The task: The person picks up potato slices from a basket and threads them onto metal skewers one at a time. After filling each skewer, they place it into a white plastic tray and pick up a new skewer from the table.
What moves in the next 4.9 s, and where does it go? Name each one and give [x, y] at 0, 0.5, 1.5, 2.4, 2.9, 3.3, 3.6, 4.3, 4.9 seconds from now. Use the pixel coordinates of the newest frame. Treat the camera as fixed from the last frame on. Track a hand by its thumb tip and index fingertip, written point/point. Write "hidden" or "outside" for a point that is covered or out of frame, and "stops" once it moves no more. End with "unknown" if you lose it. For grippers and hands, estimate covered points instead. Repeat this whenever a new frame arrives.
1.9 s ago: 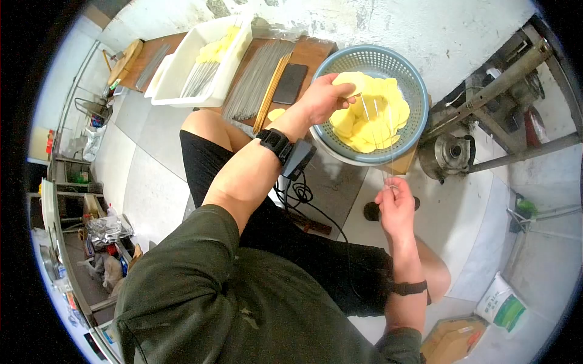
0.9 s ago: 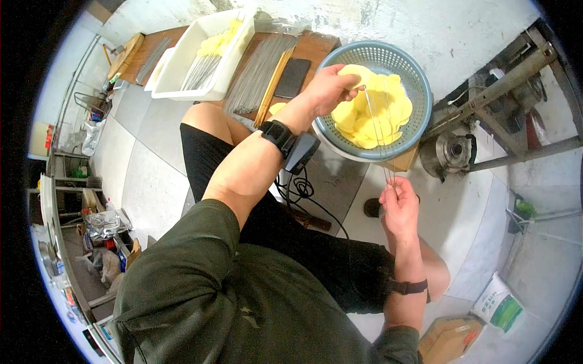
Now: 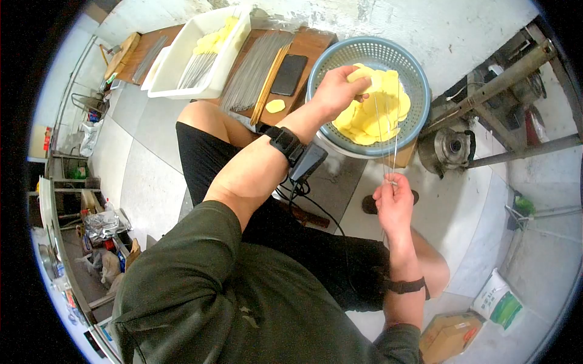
yellow potato slice: [363, 80] [368, 80] [394, 131] [390, 131] [384, 133] [378, 134] [374, 136] [373, 137] [376, 132]
yellow potato slice: hidden hidden [347, 95] [363, 80] [356, 83] [347, 73] [347, 72] [349, 70] [362, 84]
thin metal skewers: [383, 138] [383, 140] [397, 141] [390, 138] [384, 137] [379, 137] [376, 137] [374, 138] [381, 138]
single metal skewer: [397, 136] [397, 139] [405, 141] [397, 135] [398, 135] [398, 135] [384, 135] [390, 137] [397, 138]
left hand: [370, 79]/[370, 77] [374, 78]/[372, 77] [362, 98]/[348, 93] [360, 82]/[365, 73] [358, 83]/[363, 77] [352, 75]/[356, 71] [353, 73]/[357, 72] [354, 73]/[359, 72] [367, 81]/[367, 73]

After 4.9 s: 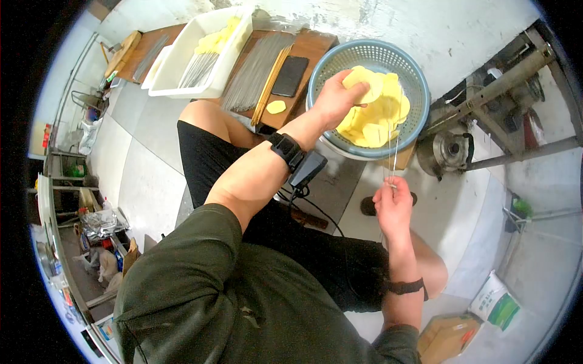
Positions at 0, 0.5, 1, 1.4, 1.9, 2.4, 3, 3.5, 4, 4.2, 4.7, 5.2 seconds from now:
yellow potato slice: [376, 134] [375, 135] [377, 132] [379, 131] [381, 131] [382, 136] [388, 135] [370, 101] [367, 90] [370, 91] [373, 90] [377, 99]
yellow potato slice: [363, 86] [368, 89] [375, 100] [375, 101] [376, 102] [376, 105] [381, 110] [357, 76] [355, 66] [359, 65] [360, 66] [365, 73]
thin metal skewers: [381, 139] [382, 140] [385, 138] [386, 136] [388, 137] [387, 136] [383, 135] [376, 121] [371, 112] [373, 112] [376, 112] [379, 118]
single metal skewer: [397, 139] [398, 140] [401, 138] [402, 136] [404, 137] [403, 136] [395, 133] [389, 128] [388, 129] [389, 129] [391, 127] [396, 127]
left hand: [368, 83]/[368, 76] [371, 84]/[371, 79] [379, 97]/[377, 89] [381, 107]/[382, 95] [384, 108]/[387, 99] [383, 114]/[387, 107] [379, 126]/[380, 129] [364, 89]/[367, 91] [361, 79]/[365, 78] [364, 79]/[366, 78] [367, 81]/[369, 79] [371, 90]/[374, 87]

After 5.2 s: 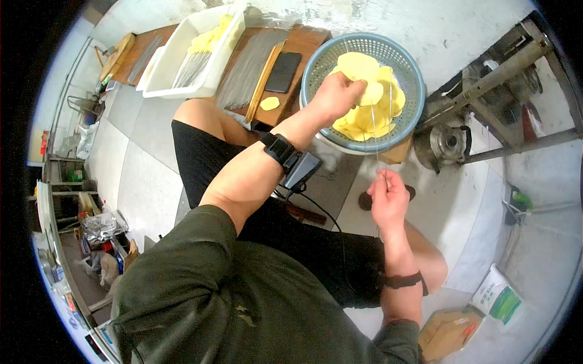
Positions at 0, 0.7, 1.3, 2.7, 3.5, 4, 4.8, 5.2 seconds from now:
yellow potato slice: [371, 92] [377, 93] [382, 101] [379, 120] [355, 106] [198, 10] hidden hidden
yellow potato slice: [358, 66] [366, 66] [372, 73] [374, 90] [347, 85] outside hidden hidden
thin metal skewers: [373, 111] [377, 111] [381, 115] [377, 129] [351, 123] [194, 25] hidden hidden
single metal skewer: [391, 120] [395, 119] [396, 118] [406, 124] [389, 116] [344, 87] [316, 86] [326, 82]
left hand: [364, 83]/[367, 80] [371, 80]/[373, 76] [376, 86]/[378, 77] [373, 77]/[379, 78] [347, 90]/[349, 85] [193, 3]/[196, 4] [247, 65]/[246, 67] [244, 68]/[242, 69]
right hand: [378, 175]/[376, 171] [377, 173]/[379, 170] [380, 171]/[378, 169] [381, 170]/[382, 168] [378, 154]/[374, 149] [346, 138]/[344, 138] [322, 128]/[320, 128] [330, 126]/[330, 127]

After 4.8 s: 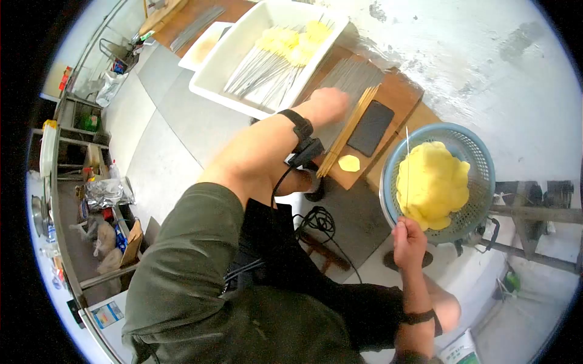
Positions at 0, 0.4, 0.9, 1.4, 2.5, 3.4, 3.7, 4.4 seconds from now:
single metal skewer: [408, 173] [425, 183] [441, 186] hidden hidden hidden hidden hidden
bundle of metal skewers: [335, 102] [335, 102] [355, 104] [457, 238] [464, 255] [452, 243] [454, 246] [450, 243]
yellow potato slice: hidden hidden hidden hidden [420, 176] [450, 192] [450, 186] [452, 182]
left hand: [338, 106]/[334, 105] [328, 102]/[324, 100] [360, 107]/[359, 114] [446, 256]/[444, 259] [422, 173]/[416, 167] [453, 196]/[452, 186] [454, 188]/[454, 179] [457, 186]/[455, 177]
right hand: [400, 223]/[398, 220] [414, 233]/[411, 230] [422, 234]/[417, 229] [445, 260]/[438, 259] [444, 276]/[443, 275] [428, 274]/[427, 271] stops

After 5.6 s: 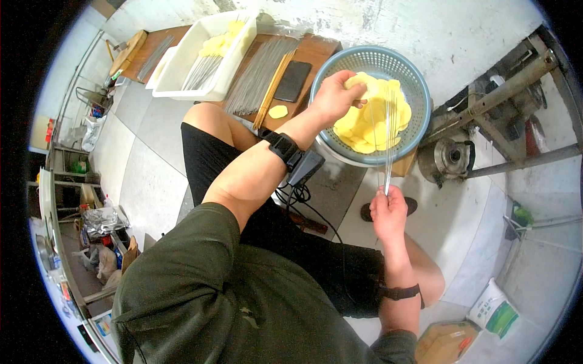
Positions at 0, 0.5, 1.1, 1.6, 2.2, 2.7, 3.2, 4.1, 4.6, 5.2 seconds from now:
bundle of metal skewers: [390, 146] [401, 150] [410, 148] [418, 149] [400, 151] [393, 145] [385, 145] [391, 147] [392, 148] [396, 146]
yellow potato slice: [362, 87] [383, 147] [397, 142] [405, 142] [390, 144] [379, 147] [373, 150] [374, 148] stops
yellow potato slice: hidden hidden hidden [363, 111] [360, 102] [349, 82] [350, 80] [363, 92] [366, 93] [374, 115]
left hand: [365, 83]/[363, 81] [377, 149]/[376, 144] [354, 119]/[346, 115] [373, 114]/[363, 109] [358, 103]/[357, 96] [354, 81]/[356, 79] [355, 81]/[357, 78] [365, 89]/[363, 84] [368, 91]/[365, 88] [377, 112]/[375, 108]
right hand: [379, 189]/[377, 189] [389, 187]/[387, 187] [396, 183]/[394, 183] [402, 183]/[401, 183] [391, 184]/[389, 183] [383, 187]/[381, 188] [381, 190]/[379, 189] [381, 189]/[379, 189] [381, 190]/[379, 191] [384, 187]/[382, 188]

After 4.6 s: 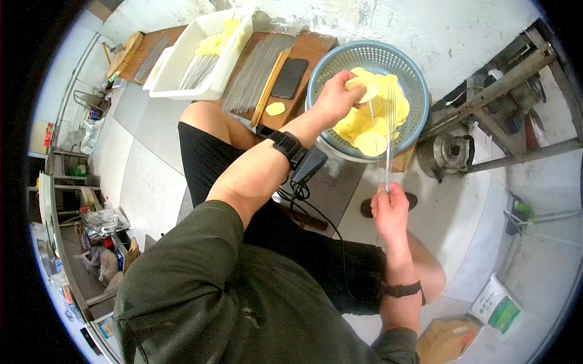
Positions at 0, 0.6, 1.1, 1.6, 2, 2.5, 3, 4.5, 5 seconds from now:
bundle of metal skewers: [391, 143] [394, 141] [391, 138] [382, 138] [381, 137] [393, 138] [388, 138] stops
yellow potato slice: [372, 144] [374, 140] [380, 135] [382, 131] [379, 130] [377, 129] [361, 92] [367, 87] [371, 92]
yellow potato slice: [363, 88] [372, 110] [377, 108] [372, 104] [368, 103] [368, 102] [349, 65] [355, 62] [359, 67]
left hand: [365, 86]/[362, 83] [375, 107]/[372, 103] [378, 119]/[370, 121] [376, 117]/[379, 116] [377, 116]/[380, 112] [376, 115]/[379, 110] [356, 76]/[362, 73] [361, 74]/[362, 69] [367, 79]/[373, 73]

